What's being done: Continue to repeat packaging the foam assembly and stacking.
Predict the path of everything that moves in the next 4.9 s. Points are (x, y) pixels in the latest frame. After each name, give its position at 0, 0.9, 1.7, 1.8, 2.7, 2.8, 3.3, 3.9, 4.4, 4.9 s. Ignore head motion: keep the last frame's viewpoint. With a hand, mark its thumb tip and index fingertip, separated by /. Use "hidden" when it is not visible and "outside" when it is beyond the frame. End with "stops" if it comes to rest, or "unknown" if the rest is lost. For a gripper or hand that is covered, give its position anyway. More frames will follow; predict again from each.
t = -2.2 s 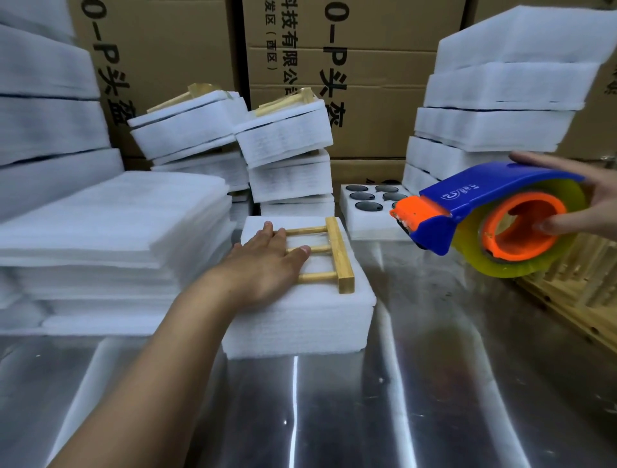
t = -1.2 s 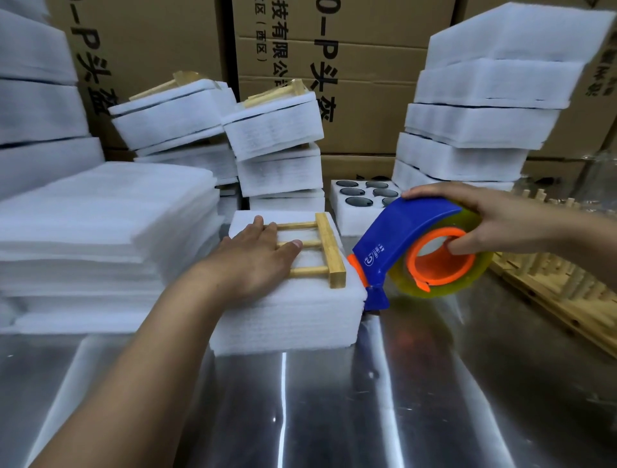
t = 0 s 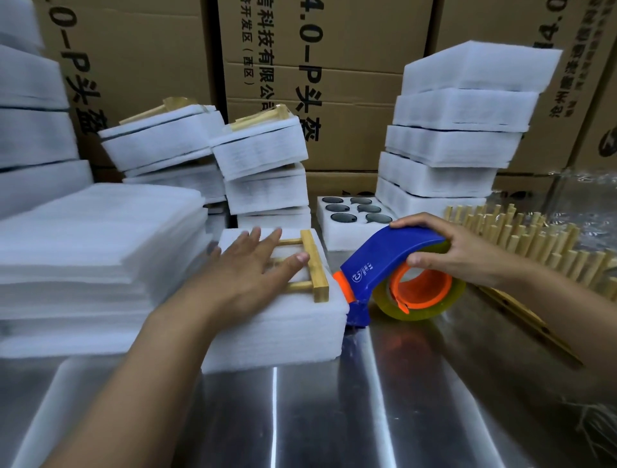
blue and orange tape dispenser: (400, 273) (389, 261) (450, 236) (445, 241) (424, 277) (438, 287) stops
white foam package with taped wooden rack: (278, 303) (278, 303) (278, 303) (278, 303) (278, 303) (278, 303) (272, 297) (275, 289) (279, 280) (281, 286)
left hand: (303, 251)/(285, 220) (312, 267)/(290, 236) (311, 268)/(288, 236) (310, 269)/(289, 236) (312, 267)/(288, 238) (310, 268)/(288, 238) (252, 211)/(244, 231) (241, 213)/(248, 230) (241, 232)/(258, 245) (252, 240)/(267, 247)
right hand: (405, 261)/(388, 226) (371, 251)/(353, 213) (438, 254)/(451, 194) (436, 271)/(449, 213) (388, 272)/(374, 252) (359, 211)/(346, 193) (320, 239)/(304, 238) (333, 234)/(299, 244) (329, 223)/(303, 224) (325, 239)/(313, 231)

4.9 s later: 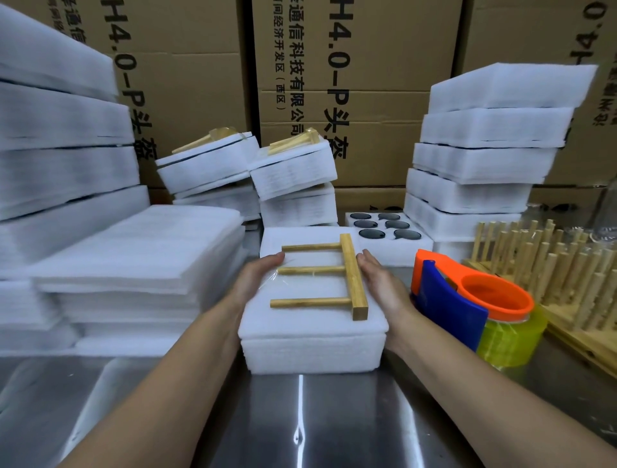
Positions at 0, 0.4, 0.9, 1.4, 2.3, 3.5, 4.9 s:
white foam package with taped wooden rack: (313, 300) (330, 291) (348, 212) (306, 92) (271, 122) stops
white foam tray with six cups: (388, 236) (388, 236) (388, 236) (388, 236) (388, 236) (368, 227) (317, 308)
left hand: (286, 256)/(300, 263) (291, 249)/(309, 255) (282, 210)/(314, 206) (323, 258)/(336, 259) (339, 271)/(346, 269) (336, 280)/(345, 275) (297, 269)/(288, 255)
right hand: (354, 256)/(343, 248) (357, 229)/(332, 239) (427, 223)/(396, 212) (344, 77)/(339, 77) (304, 122)/(315, 112) (377, 242)/(371, 230) (286, 350)/(316, 329)

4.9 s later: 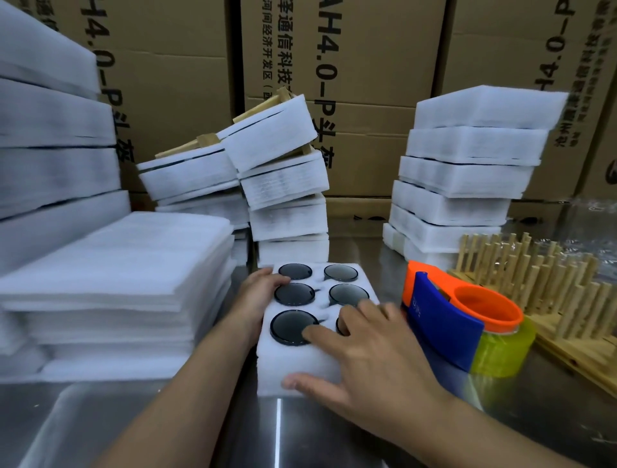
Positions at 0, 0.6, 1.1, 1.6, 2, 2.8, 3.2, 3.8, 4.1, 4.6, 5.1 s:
white foam tray with six cups: (316, 323) (323, 326) (328, 328) (328, 361) (328, 363) stops
thin white foam sheet: (127, 253) (127, 252) (303, 227) (319, 300) (321, 301) (322, 303) (322, 302) (320, 301) (320, 301) (324, 302) (326, 308)
wooden rack with three pegs: hidden hidden hidden hidden hidden hidden hidden (570, 329) (574, 328) (401, 235) (329, 298)
right hand: (287, 370)/(315, 345) (180, 278)/(167, 258) (381, 258)/(375, 241) (396, 329)/(385, 317) (396, 336)/(386, 326) (400, 341)/(389, 334) (482, 263)/(456, 254) (557, 289)/(541, 277) (568, 277)/(539, 261) (408, 194)/(382, 172) (316, 229)/(316, 237)

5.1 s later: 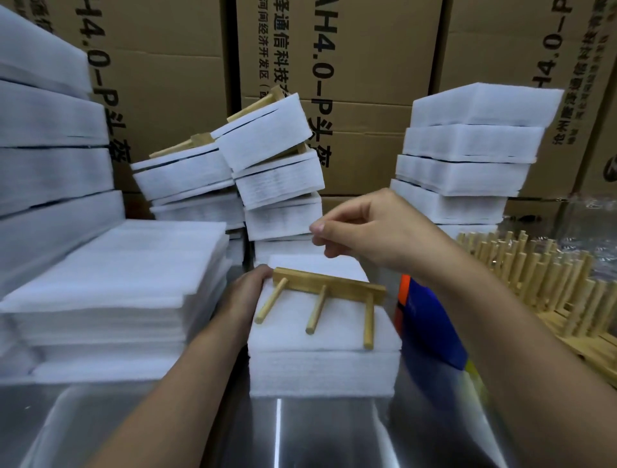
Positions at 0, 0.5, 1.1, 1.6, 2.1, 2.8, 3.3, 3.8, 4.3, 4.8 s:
blue and orange tape dispenser: (434, 323) (434, 323) (434, 323) (434, 323) (434, 323) (434, 323) (434, 323) (462, 315) (458, 314) (440, 206)
white foam tray with six cups: (323, 367) (323, 367) (323, 367) (325, 368) (343, 373) (345, 374) stops
thin white foam sheet: (321, 307) (322, 306) (322, 306) (325, 305) (339, 308) stops
wooden rack with three pegs: (321, 297) (330, 292) (333, 287) (333, 287) (348, 290) (357, 292) stops
left hand: (270, 269)/(277, 283) (270, 268)/(269, 256) (271, 272)/(271, 260) (274, 257)/(296, 265) (292, 284)/(302, 267) (300, 278)/(301, 266) (301, 278)/(305, 265) (298, 286)/(303, 265) (296, 288)/(302, 267) (297, 291)/(308, 274)
right hand: (308, 228)/(309, 236) (351, 291)/(344, 272) (361, 251)/(352, 247) (356, 258)/(333, 277) (353, 279)/(359, 261) (356, 280)/(354, 257) (405, 241)/(408, 229) (440, 326)/(434, 273) (442, 353)/(426, 319) (447, 256)/(479, 177)

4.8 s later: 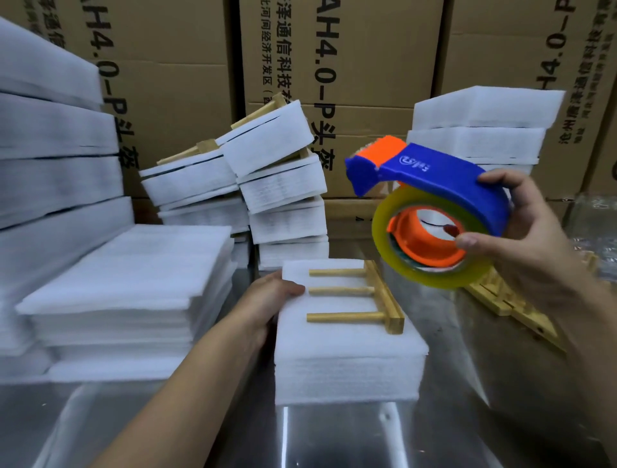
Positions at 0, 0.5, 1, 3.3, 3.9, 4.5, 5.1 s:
blue and orange tape dispenser: (432, 210) (395, 239) (401, 238) (482, 263) (467, 286) (460, 294) (454, 302)
thin white foam sheet: (135, 266) (135, 266) (135, 266) (135, 266) (139, 244) (153, 260) (153, 260)
left hand: (300, 294)/(311, 277) (300, 295)/(310, 279) (291, 274)/(274, 255) (239, 256)/(238, 275) (231, 304)/(234, 291) (267, 330)/(258, 343) (271, 338)/(268, 320)
right hand: (444, 258)/(475, 181) (431, 239)/(422, 197) (423, 251)/(431, 196) (514, 278)/(512, 212) (503, 301)/(486, 243) (493, 306)/(476, 251) (482, 314)/(467, 261)

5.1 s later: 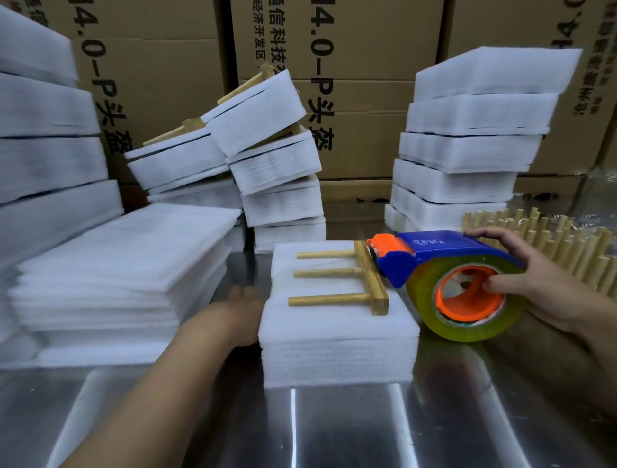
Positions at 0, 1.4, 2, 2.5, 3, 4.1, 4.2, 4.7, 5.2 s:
blue and orange tape dispenser: (453, 281) (452, 282) (454, 282) (451, 280) (433, 281) (500, 293) (492, 292) (464, 290) (451, 290)
white foam tray with six cups: (339, 357) (362, 356) (368, 353) (345, 350) (313, 360) stops
thin white foam sheet: (335, 291) (353, 290) (360, 288) (341, 286) (313, 297) stops
left hand: (264, 321)/(262, 303) (287, 245)/(294, 288) (283, 253)/(298, 286) (283, 254)/(296, 274) (276, 219)/(265, 204) (331, 269)/(336, 246) (331, 270)/(338, 246) (337, 269)/(332, 242) (372, 221)/(354, 222)
right hand: (483, 293)/(467, 238) (476, 290)/(464, 240) (478, 291)/(465, 242) (477, 294)/(465, 238) (457, 293)/(451, 242) (542, 296)/(499, 240) (514, 289)/(470, 243) (468, 285)/(433, 241) (460, 276)/(416, 244)

